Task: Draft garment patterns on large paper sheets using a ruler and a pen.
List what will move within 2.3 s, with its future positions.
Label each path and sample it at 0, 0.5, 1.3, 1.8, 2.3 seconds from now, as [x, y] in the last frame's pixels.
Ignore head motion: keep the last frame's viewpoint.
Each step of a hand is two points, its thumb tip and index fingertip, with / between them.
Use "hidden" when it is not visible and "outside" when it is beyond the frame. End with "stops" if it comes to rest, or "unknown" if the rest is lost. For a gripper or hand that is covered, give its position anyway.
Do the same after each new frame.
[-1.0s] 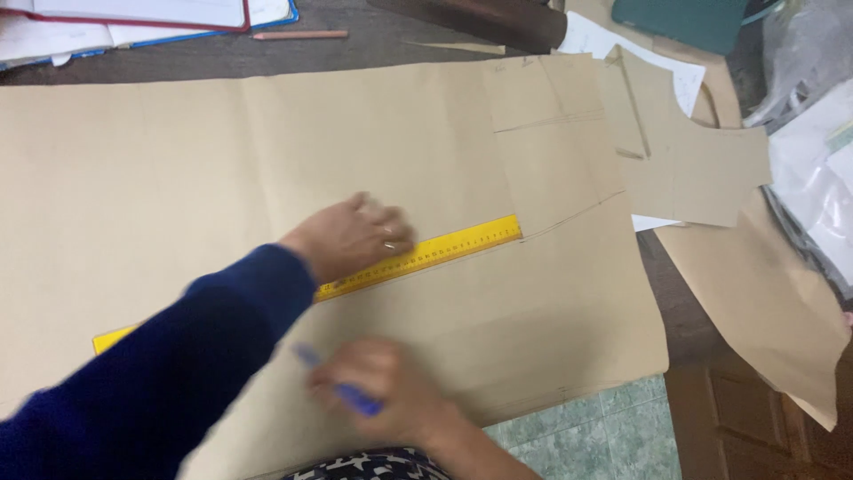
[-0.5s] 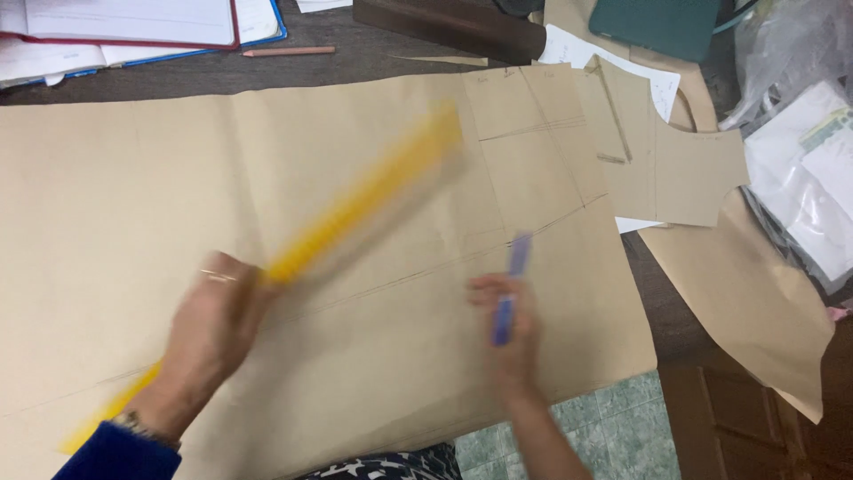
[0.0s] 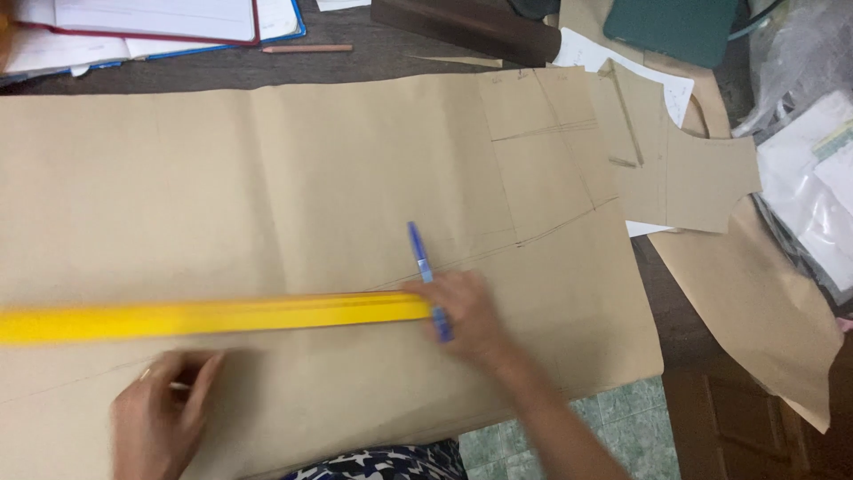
yellow ruler: [213, 317] [312, 324] [346, 309] stops
blue pen: [428, 281] [534, 262] [548, 259] stops
left hand: [214, 358]/[209, 365] [134, 414]/[118, 391] [164, 395]/[165, 368] [167, 395]/[166, 370] [172, 396]/[171, 367]
right hand: [421, 317]/[403, 288] [507, 279]/[512, 255] [521, 266]/[533, 244] stops

